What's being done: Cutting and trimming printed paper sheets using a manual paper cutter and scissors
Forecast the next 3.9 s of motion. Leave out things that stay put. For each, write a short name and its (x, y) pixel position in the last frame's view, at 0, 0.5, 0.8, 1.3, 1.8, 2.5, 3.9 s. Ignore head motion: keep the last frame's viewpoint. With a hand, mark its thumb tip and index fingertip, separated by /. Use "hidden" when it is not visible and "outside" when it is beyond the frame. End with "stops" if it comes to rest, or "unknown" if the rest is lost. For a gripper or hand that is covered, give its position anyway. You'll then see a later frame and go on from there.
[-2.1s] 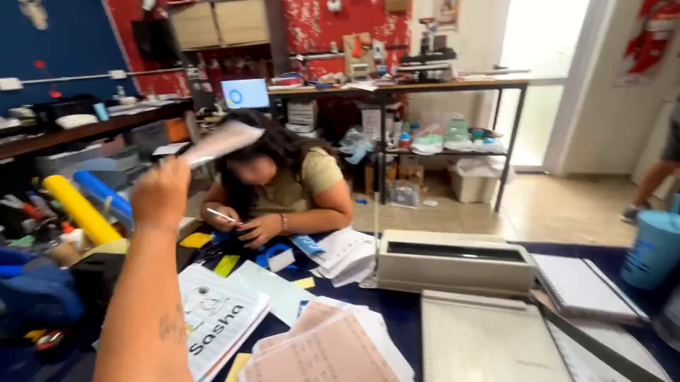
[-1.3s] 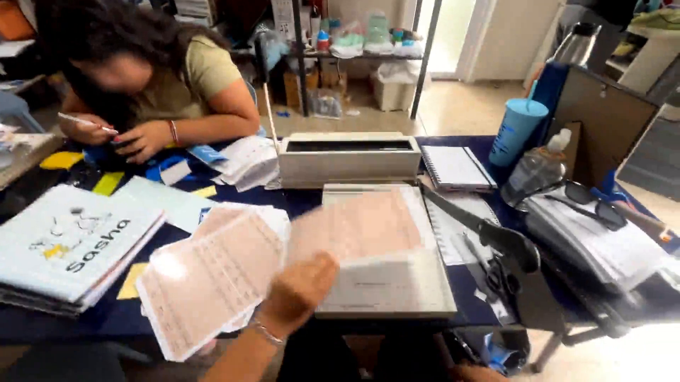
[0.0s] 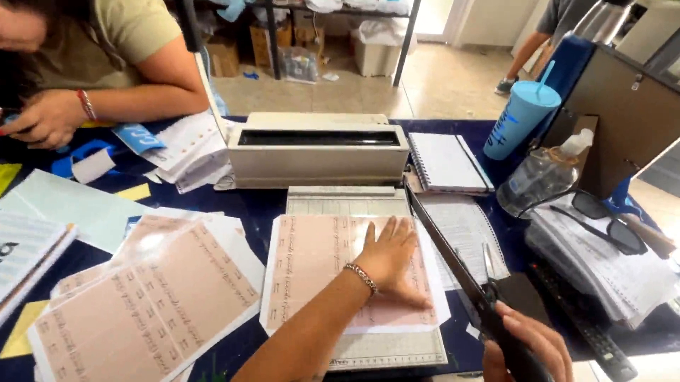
pink printed label sheet: (353, 274) (349, 273) (351, 273) (351, 271) (352, 269) (353, 271) (336, 272)
paper cutter blade arm with black handle: (478, 297) (461, 308) (458, 307) (463, 313) (459, 312) (460, 314) (491, 298)
left hand: (431, 311)/(415, 231) (429, 307)/(414, 229) (429, 308)/(414, 229) (429, 306)/(414, 229) (429, 304)/(413, 229) (429, 307)/(414, 230) (422, 318)/(411, 269)
right hand: (491, 335)/(509, 321) (474, 356)/(490, 349) (472, 359)/(486, 354) (470, 356)/(485, 350) (469, 355)/(485, 346) (470, 357)/(486, 348) (497, 320)/(525, 306)

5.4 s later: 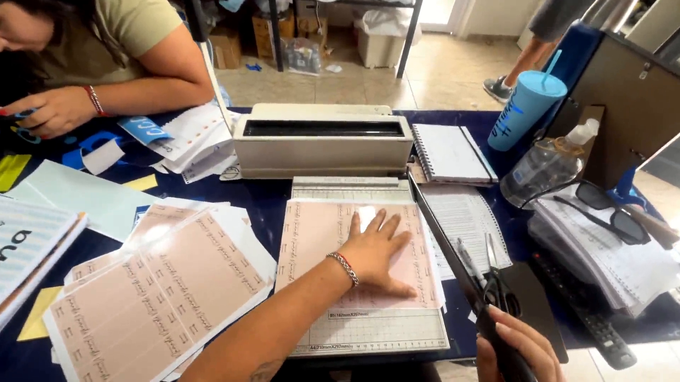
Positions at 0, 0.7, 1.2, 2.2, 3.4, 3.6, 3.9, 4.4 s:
pink printed label sheet: (359, 255) (359, 256) (357, 253) (358, 255) (357, 270) (367, 262) (377, 257) (377, 258)
paper cutter blade arm with black handle: (473, 292) (469, 296) (468, 299) (464, 310) (495, 268) (494, 266) (492, 261) (491, 257)
left hand: (415, 298)/(411, 233) (416, 297)/(410, 232) (415, 297)/(409, 232) (416, 298)/(410, 233) (420, 276)/(404, 215) (427, 265)/(412, 209) (433, 251)/(413, 202) (432, 250)/(413, 201)
right hand: (480, 332)/(499, 331) (475, 339)/(492, 334) (473, 340)/(492, 335) (471, 350)/(486, 344) (505, 288)/(534, 273) (508, 288)/(535, 270) (508, 286)/(536, 271) (511, 283)/(536, 267)

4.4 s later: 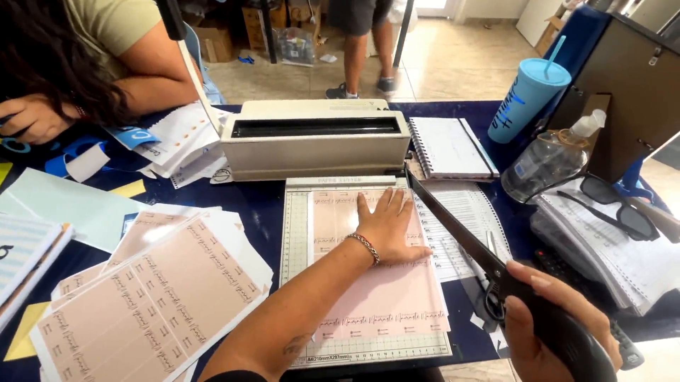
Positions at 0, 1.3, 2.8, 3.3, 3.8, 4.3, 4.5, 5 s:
pink printed label sheet: (375, 262) (374, 263) (371, 263) (375, 262) (376, 300) (352, 306) (366, 299) (367, 294)
paper cutter blade arm with black handle: (495, 268) (498, 277) (488, 284) (448, 314) (502, 297) (509, 283) (509, 274) (512, 263)
left hand: (432, 253)/(412, 201) (434, 255)/(413, 203) (426, 280)/(409, 201) (430, 278)/(411, 200) (368, 299)/(351, 248) (401, 360)/(395, 299) (425, 319)/(407, 266) (504, 330)/(474, 299)
right hand: (517, 297)/(544, 279) (515, 311)/(544, 293) (508, 325)/(527, 310) (453, 380)/outside (510, 317)/(538, 307) (521, 290)/(541, 277) (521, 282)/(539, 269) (529, 268)/(538, 256)

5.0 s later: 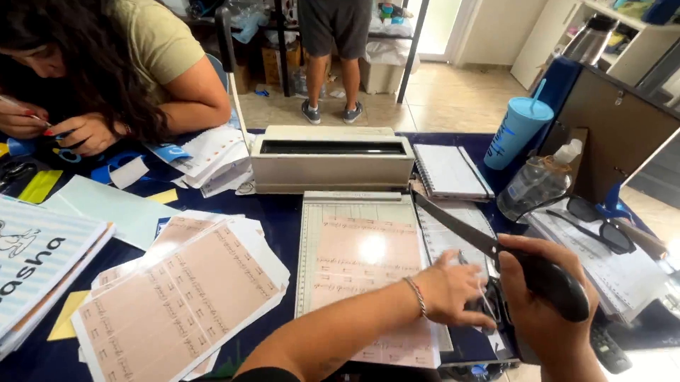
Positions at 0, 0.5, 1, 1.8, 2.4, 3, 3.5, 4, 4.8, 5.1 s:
pink printed label sheet: (374, 284) (374, 284) (390, 269) (386, 265) stops
paper cutter blade arm with black handle: (495, 248) (493, 246) (490, 248) (490, 255) (488, 260) (486, 264) (486, 269) (484, 268) (483, 269) (454, 311)
left hand: (494, 320)/(469, 300) (423, 270)/(444, 274) (427, 276)/(416, 224) (420, 274)/(411, 230) (421, 274)/(411, 226) (419, 274)/(410, 227) (435, 291)/(420, 230) (431, 300)/(420, 234) stops
right hand: (508, 252)/(515, 242) (505, 253)/(514, 241) (503, 257)/(517, 247) (501, 267)/(518, 256) (499, 275)/(517, 266) (499, 278)/(517, 271) (496, 283)/(515, 276) (496, 281)/(514, 275) (495, 286)/(513, 279) (466, 363)/(472, 356)

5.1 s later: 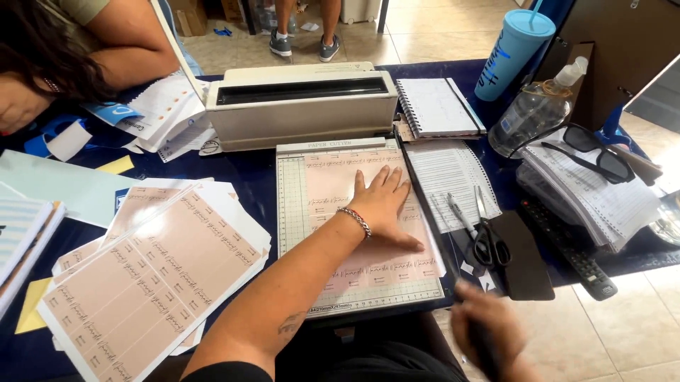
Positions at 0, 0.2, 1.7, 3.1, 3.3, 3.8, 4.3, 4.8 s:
pink printed label sheet: (370, 221) (370, 221) (388, 210) (386, 209) (386, 210) (387, 211) (387, 210) (382, 211)
paper cutter blade arm with black handle: (446, 258) (439, 264) (485, 191) (482, 204) (482, 204) (482, 205) (482, 205) (449, 249)
left hand: (423, 253)/(409, 180) (424, 253)/(410, 182) (414, 240)/(393, 171) (414, 240)/(393, 172) (414, 240)/(393, 171) (415, 240)/(393, 172) (415, 240)/(393, 173) (416, 241)/(403, 176)
right hand: (459, 307)/(466, 300) (441, 321)/(459, 320) (496, 213)/(522, 187) (492, 229)/(510, 203) (491, 230)/(510, 203) (491, 229)/(510, 203) (491, 230)/(508, 201) (454, 306)/(472, 296)

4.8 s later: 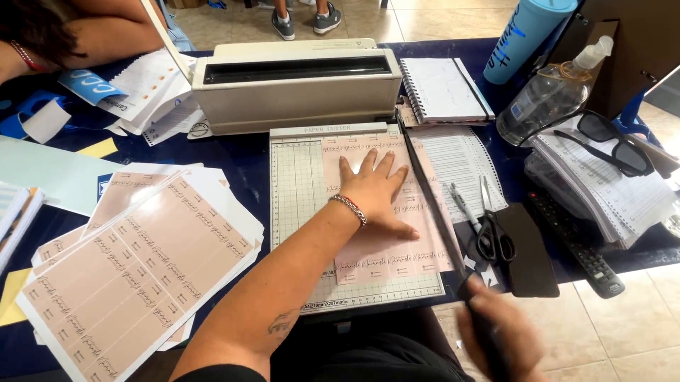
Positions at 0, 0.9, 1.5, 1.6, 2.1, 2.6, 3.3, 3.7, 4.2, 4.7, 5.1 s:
paper cutter blade arm with black handle: (454, 249) (499, 196) (499, 198) (500, 199) (499, 197) (499, 197) (492, 208) (491, 209) (490, 210) (490, 210) (450, 243)
right hand: (458, 310)/(477, 301) (512, 221)/(542, 192) (512, 224)/(553, 198) (512, 224)/(551, 198) (512, 220)/(549, 194) (510, 222)/(551, 199) (503, 238)/(545, 217) (502, 240)/(546, 219) (501, 241)/(542, 219) (501, 242)/(545, 221) (461, 306)/(485, 302)

